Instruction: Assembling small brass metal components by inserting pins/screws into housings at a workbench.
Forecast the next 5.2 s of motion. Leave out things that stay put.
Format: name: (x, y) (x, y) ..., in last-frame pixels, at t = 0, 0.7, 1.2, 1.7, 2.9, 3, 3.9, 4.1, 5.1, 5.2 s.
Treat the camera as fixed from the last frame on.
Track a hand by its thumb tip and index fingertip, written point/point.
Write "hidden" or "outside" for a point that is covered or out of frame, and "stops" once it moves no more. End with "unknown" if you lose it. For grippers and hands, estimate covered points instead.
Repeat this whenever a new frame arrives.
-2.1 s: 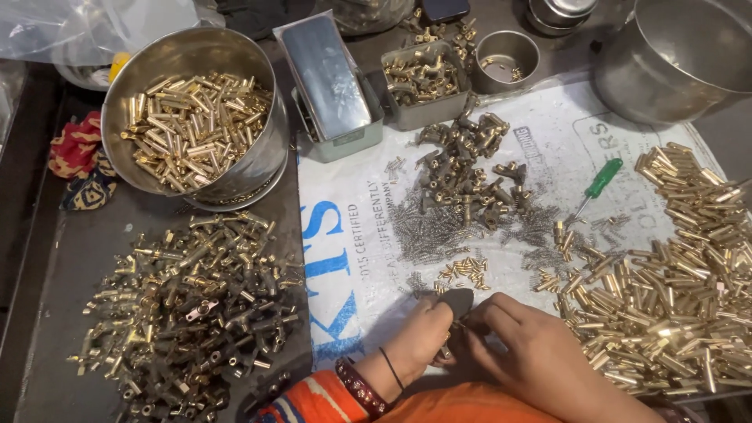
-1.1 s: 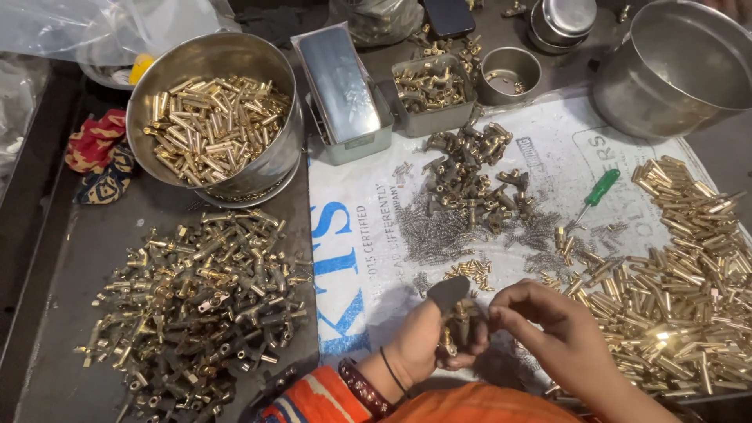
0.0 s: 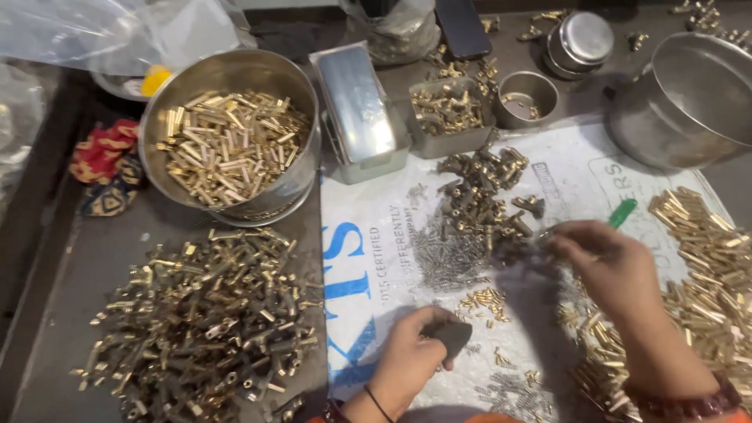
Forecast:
brass housing with shiny flat plate: (437, 333) (413, 303) (439, 371) (497, 345) (499, 338) (497, 337) hidden hidden hidden (463, 379)
left hand: (443, 343)/(461, 329) (417, 317)/(426, 292) (443, 381)/(452, 371) (490, 361)/(508, 343) (491, 360)/(495, 348) (497, 361)/(502, 346) (500, 350)/(500, 375) (495, 360)/(500, 374) (503, 389)/(505, 391) (496, 351)/(501, 371)
right hand: (561, 246)/(556, 235) (468, 329)/(468, 315) (490, 337)/(485, 299) (513, 347)/(507, 333) (509, 327)/(503, 321) (506, 336)/(502, 328) (483, 308)/(473, 294) (485, 313)/(473, 295) (472, 320)/(467, 299) (483, 319)/(474, 292)

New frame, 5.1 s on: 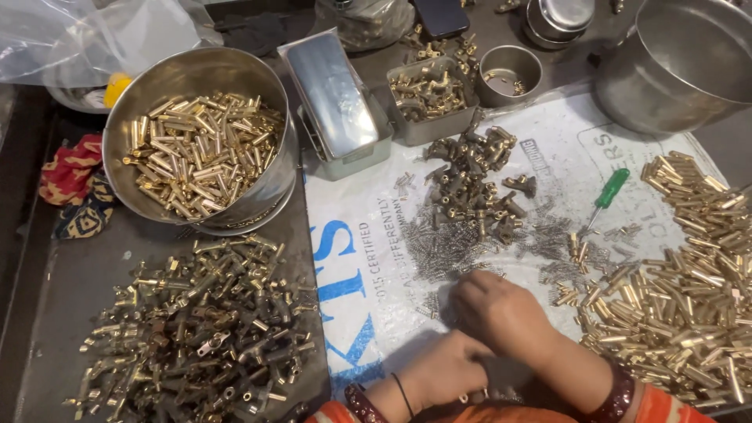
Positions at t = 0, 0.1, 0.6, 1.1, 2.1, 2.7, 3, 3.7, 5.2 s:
brass housing with shiny flat plate: hidden (461, 378) hidden hidden (456, 351) (251, 337) (131, 329) stops
dark brass housing with flat plate: hidden hidden hidden hidden hidden hidden (487, 236) (462, 328) (464, 331)
left hand: (505, 380)/(508, 381) (495, 341)/(503, 361) (486, 392)/(506, 383) (494, 382)/(501, 382) (456, 307)/(474, 316) (189, 309)/(175, 281) (428, 311)/(413, 250) (460, 356)/(479, 339) (461, 356)/(471, 327)
right hand: (468, 311)/(462, 291) (480, 310)/(469, 283) (479, 299)/(473, 286) (469, 297)/(470, 283) (481, 331)/(483, 316) (512, 211)/(500, 200) (502, 251)/(497, 215) (499, 300)/(487, 277) (487, 315)/(478, 303)

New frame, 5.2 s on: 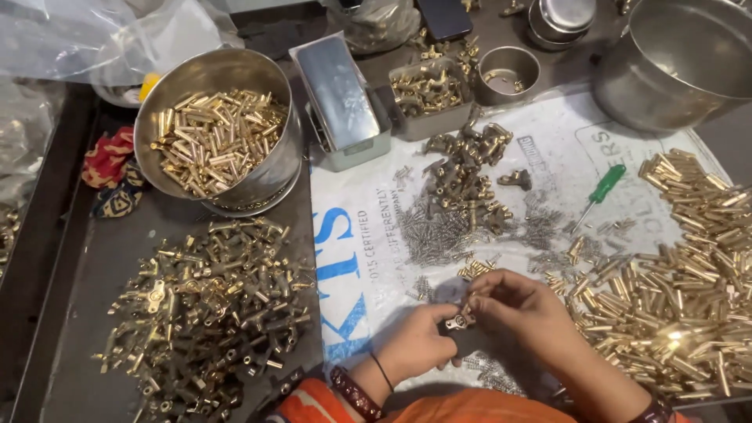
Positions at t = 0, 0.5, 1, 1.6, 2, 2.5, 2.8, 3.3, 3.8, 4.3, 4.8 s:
dark brass housing with flat plate: (459, 320) (452, 324) (406, 304) (432, 321) (437, 329) (443, 332) (454, 303) (435, 324) (446, 312) (445, 311) (453, 321)
left hand: (456, 343)/(467, 317) (467, 346)/(471, 338) (403, 276)/(422, 291) (421, 278)/(444, 312) (431, 300)/(449, 308) (437, 308)/(456, 323) (448, 324)/(459, 287) (450, 311)/(452, 305) (444, 322)/(459, 305) (456, 334)/(463, 319) (465, 341)/(473, 324)
right hand: (480, 303)/(472, 292) (469, 319)/(463, 310) (477, 305)/(468, 287) (462, 320)/(453, 302) (456, 319)/(457, 306) (503, 230)/(506, 211) (495, 254)/(486, 244) (503, 269)/(492, 257) (483, 290)/(474, 280) (469, 312)/(463, 303) (556, 298)/(543, 277)

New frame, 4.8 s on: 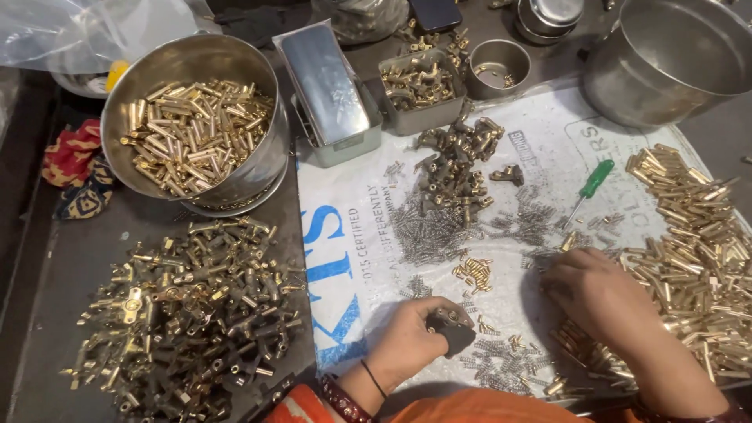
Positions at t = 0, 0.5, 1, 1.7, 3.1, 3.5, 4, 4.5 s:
dark brass housing with flat plate: (450, 317) (453, 316) (454, 319) (435, 330) (434, 323) (431, 328) (432, 307) (394, 278)
left hand: (462, 338)/(470, 321) (451, 345)/(470, 323) (474, 350)/(481, 337) (436, 293)/(451, 328) (428, 280)/(454, 311) (431, 280)/(453, 318) (442, 316)/(455, 309) (411, 291)/(419, 264)
right hand: (552, 293)/(540, 271) (480, 310)/(469, 299) (472, 326)/(458, 279) (496, 261)/(488, 253) (463, 316)/(460, 302) (519, 192)/(513, 184) (494, 217)/(495, 204) (473, 288)/(468, 269)

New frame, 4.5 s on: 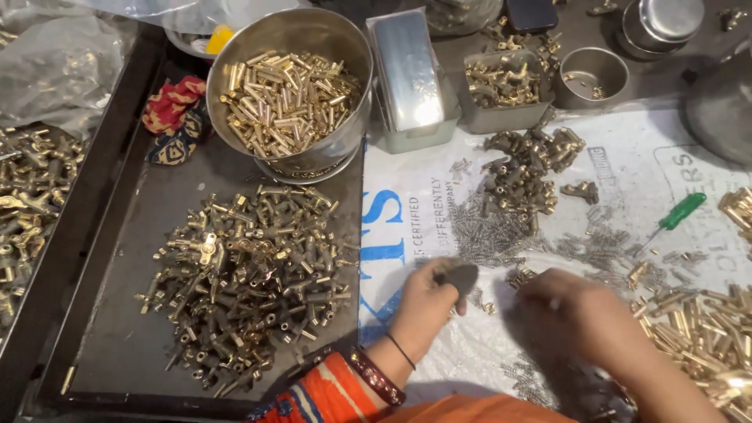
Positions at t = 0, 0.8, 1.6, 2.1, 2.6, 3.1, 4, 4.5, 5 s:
dark brass housing with flat plate: (445, 278) (491, 312) (483, 311) (487, 324) (481, 312) (478, 307) (489, 316) (484, 317) (474, 348)
left hand: (461, 294)/(473, 269) (499, 332)/(513, 308) (487, 330)/(494, 304) (493, 341)/(496, 319) (497, 329)/(505, 311) (491, 323)/(506, 307) (486, 339)/(497, 322) (482, 339)/(495, 322) (505, 342)/(511, 341)
right hand: (527, 304)/(523, 284) (539, 320)/(529, 303) (535, 308)/(526, 295) (518, 330)/(513, 315) (560, 316)/(548, 280) (678, 278)/(676, 269) (518, 307)/(508, 294) (516, 315)/(502, 297) (517, 325)/(508, 285)

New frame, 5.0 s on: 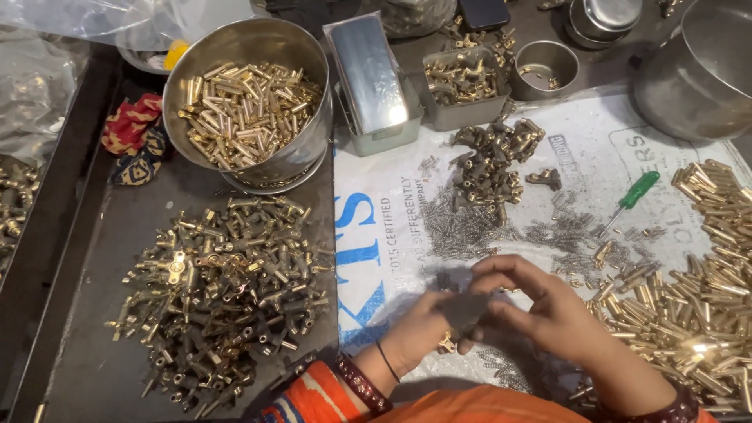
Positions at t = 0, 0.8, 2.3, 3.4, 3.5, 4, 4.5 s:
dark brass housing with flat plate: (454, 336) (445, 313) (239, 291) stops
dark brass T-shaped housing: (544, 179) (544, 179) (541, 187) (457, 282) (455, 280) (469, 288) (468, 289)
left hand: (480, 326)/(486, 325) (451, 278)/(470, 298) (439, 300)/(450, 262) (461, 300)/(480, 281) (463, 301)/(478, 285) (463, 315)/(486, 288) (465, 310)/(479, 293)
right hand: (488, 308)/(477, 270) (493, 297)/(489, 282) (548, 200)/(535, 182) (537, 260)/(528, 239) (525, 265)/(510, 245) (500, 300)/(493, 279) (498, 296)/(493, 282)

